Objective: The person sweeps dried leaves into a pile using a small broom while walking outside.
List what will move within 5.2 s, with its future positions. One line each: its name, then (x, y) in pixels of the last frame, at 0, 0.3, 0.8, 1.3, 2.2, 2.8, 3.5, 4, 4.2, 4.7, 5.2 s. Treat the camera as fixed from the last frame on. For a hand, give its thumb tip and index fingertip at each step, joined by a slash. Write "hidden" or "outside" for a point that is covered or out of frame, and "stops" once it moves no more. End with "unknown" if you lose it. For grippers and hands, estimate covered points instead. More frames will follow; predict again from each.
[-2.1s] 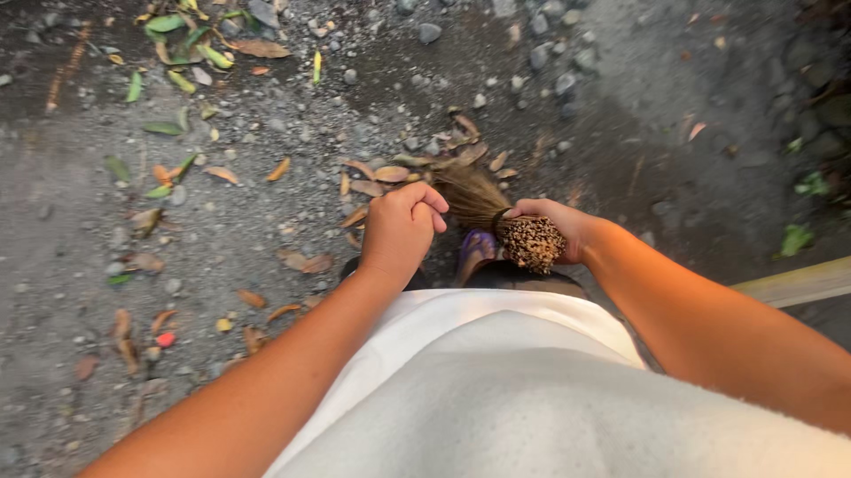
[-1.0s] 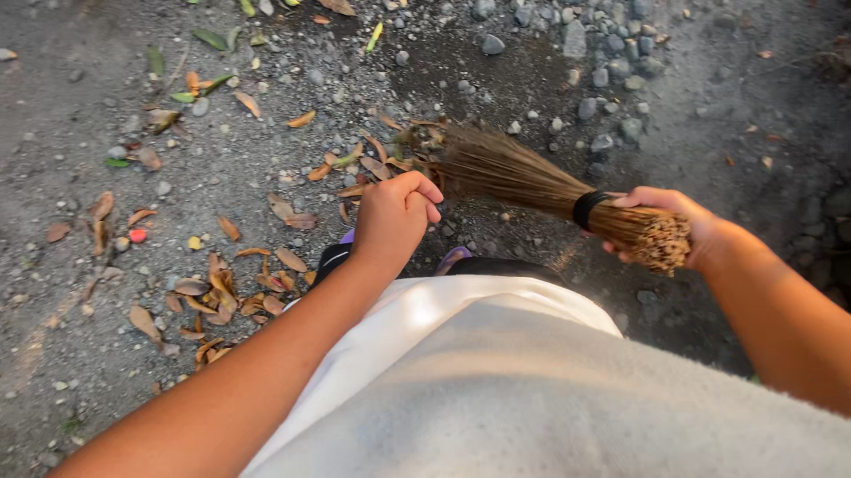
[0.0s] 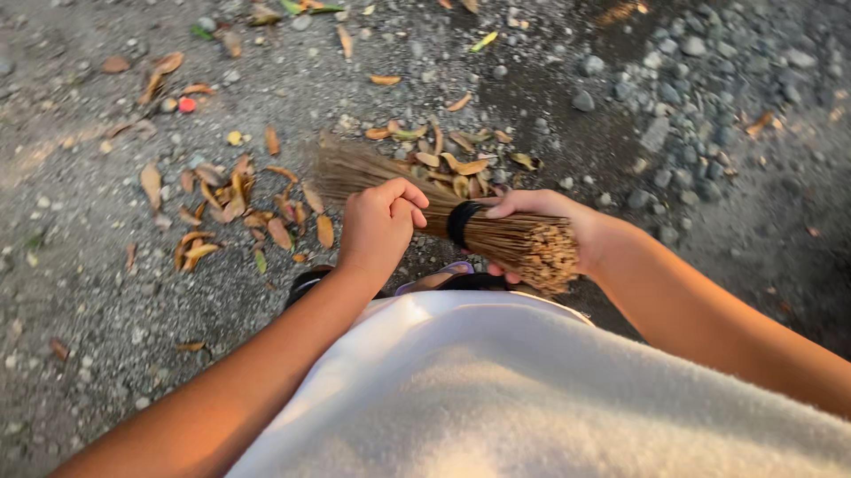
small stick broom with black band: (455, 219) (402, 230) (286, 277) (249, 272) (211, 202) (14, 326) outside outside outside outside outside
pile of dried leaves: (339, 186) (285, 200) (186, 228) (143, 243) (123, 222) (1, 248) outside outside outside outside (166, 115)
left hand: (400, 203)/(421, 205) (312, 222)/(337, 223) (198, 259)/(225, 258) (98, 325)/(125, 318) (43, 367)/(62, 344) outside outside outside outside outside outside
right hand: (492, 213)/(463, 217) (416, 213)/(411, 231) (309, 262)/(313, 282) (259, 251)/(263, 268) (218, 155)/(213, 197) outside outside outside outside outside outside

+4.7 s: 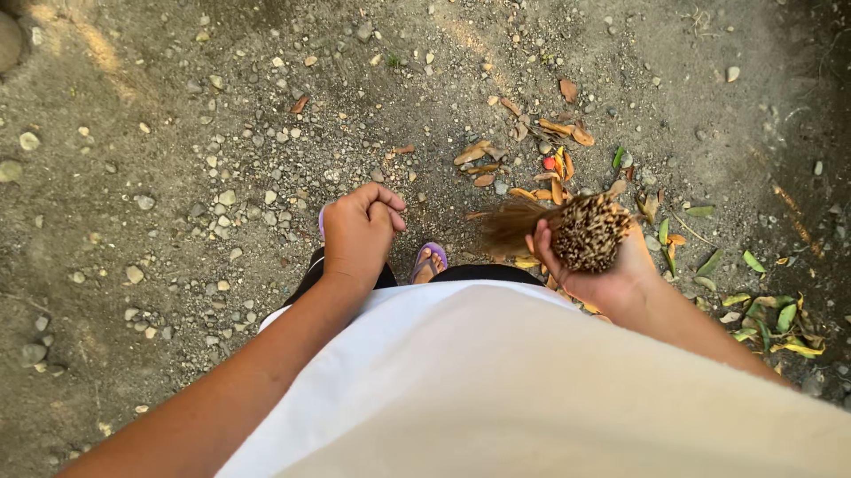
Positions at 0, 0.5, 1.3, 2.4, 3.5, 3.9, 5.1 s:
small stick broom with black band: (556, 230) (363, 83) outside outside outside outside outside
pile of dried leaves: (552, 179) (538, 164) (538, 164) (538, 164) (538, 164) (593, 23) outside
left hand: (377, 204)/(401, 209) (297, 86)/(320, 95) outside outside outside outside outside
right hand: (587, 208)/(552, 209) (399, 67)/(363, 77) outside outside outside outside outside

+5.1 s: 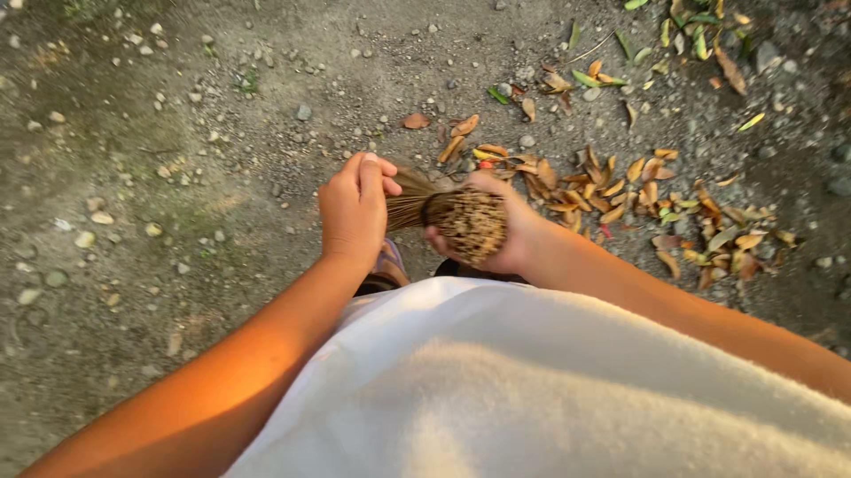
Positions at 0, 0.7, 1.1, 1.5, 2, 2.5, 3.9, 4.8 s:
small stick broom with black band: (441, 212) (503, 182) (475, 222) (542, 204) (440, 215) (605, 271) (596, 85) (643, 53)
pile of dried leaves: (632, 199) (613, 189) (600, 176) (602, 171) (593, 167) (622, 172) (789, 95) (772, 46)
left hand: (369, 160)/(390, 174) (326, 122)/(347, 143) (350, 126)/(368, 149) (338, 118)/(357, 142) (362, 124)/(375, 147) (414, 126)/(425, 149) (572, 39)/(573, 62) outside/(528, 2)
right hand: (464, 180)/(430, 203) (537, 167)/(500, 176) (528, 213)/(479, 222) (571, 192)/(546, 200) (476, 189)/(442, 211) (664, 298)/(609, 267) (604, 67)/(576, 68) (688, 30)/(636, 53)

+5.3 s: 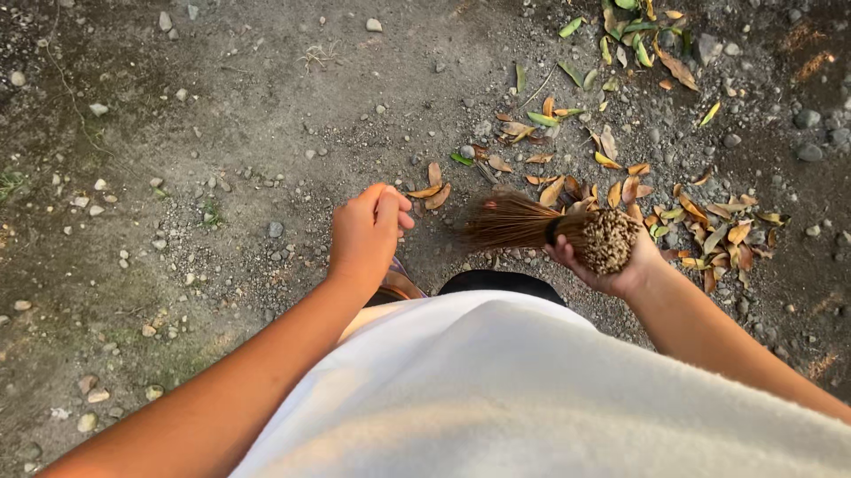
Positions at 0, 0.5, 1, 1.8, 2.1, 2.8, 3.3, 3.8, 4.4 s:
small stick broom with black band: (556, 231) (403, 211) (500, 172) (485, 116) (622, 95) (644, 94) (717, 93) (645, 130) (706, 10)
pile of dried leaves: (658, 215) (588, 203) (604, 201) (650, 147) (684, 112) (733, 86) (751, 28) (697, 55) outside
red bottle cap: (491, 203) (519, 201) stops
left hand: (390, 197)/(406, 209) (344, 174)/(357, 186) (313, 182)/(330, 192) (390, 89)/(403, 103) (455, 32)/(463, 51) outside/(545, 13) outside outside outside
right hand: (628, 197)/(562, 221) (436, 185)/(396, 204) (536, 156)/(499, 167) (528, 97)/(490, 106) (671, 85)/(621, 97) (702, 88)/(655, 91) (770, 99)/(700, 97) (691, 132)/(661, 115) (750, 18)/(700, 9)

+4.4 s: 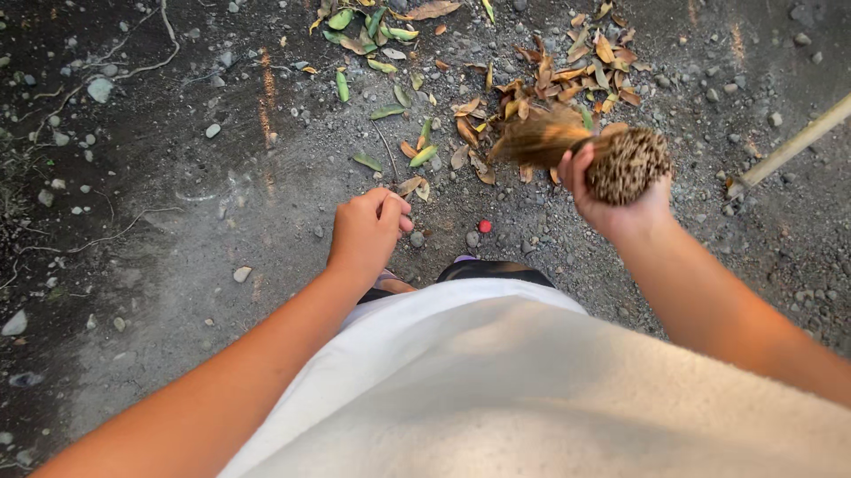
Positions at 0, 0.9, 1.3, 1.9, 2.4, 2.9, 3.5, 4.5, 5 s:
small stick broom with black band: (588, 151) (527, 152) (421, 213) (469, 190) (525, 124) (525, 137) (549, 27) (364, 8) (255, 13)
pile of dried leaves: (558, 100) (534, 97) (505, 107) (505, 107) (561, 58) (594, 20) outside outside outside
red bottle cap: (484, 227) (491, 180) (514, 173) stops
left hand: (395, 200)/(406, 210) (354, 204)/(370, 211) (356, 205)/(371, 212) (348, 217)/(365, 223) (415, 183)/(428, 193) (456, 107)/(467, 117) (443, 85)/(455, 97) (197, 24)/(224, 38) (160, 1)/(183, 15)
right hand: (640, 140)/(578, 150) (576, 130)/(515, 148) (446, 186)/(413, 205) (501, 159)/(470, 185) (555, 93)/(534, 123) (559, 96)/(529, 135) (560, 4)/(534, 40) outside/(362, 1) outside/(254, 3)

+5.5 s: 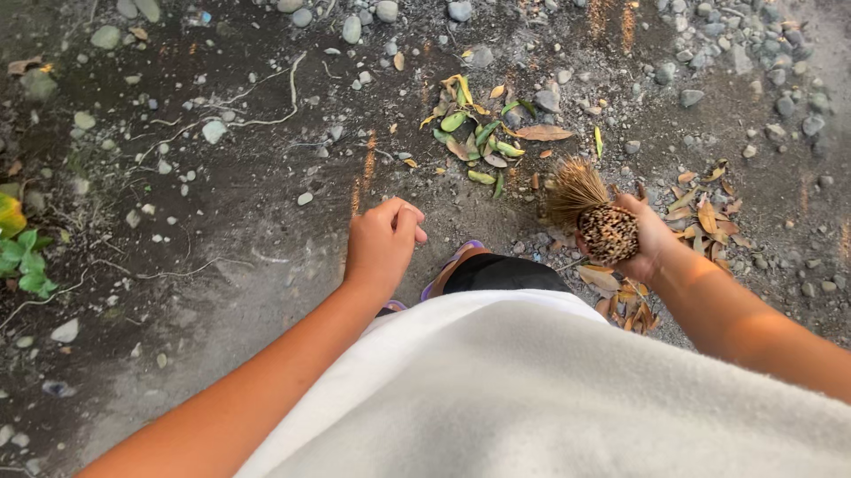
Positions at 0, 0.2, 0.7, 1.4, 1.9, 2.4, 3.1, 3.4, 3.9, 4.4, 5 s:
small stick broom with black band: (593, 212) (562, 183) (518, 133) (481, 96) (415, 139) (366, 83) (555, 51) outside outside outside outside
pile of dried leaves: (658, 246) (646, 232) (646, 232) (646, 232) (646, 232) (646, 232) (639, 117) (661, 57) (672, 35) outside outside
left hand: (408, 211)/(420, 219) (432, 163)/(443, 173) (473, 116)/(481, 130) (418, 53)/(427, 69) (272, 77)/(287, 93) (279, 56)/(292, 75) outside outside outside outside outside
right hand: (615, 199)/(581, 211) (590, 164)/(554, 180) (553, 115)/(521, 126) (524, 79)/(479, 99) (452, 128)/(427, 128) (394, 73)/(371, 85) (590, 44)/(563, 40) outside outside outside outside

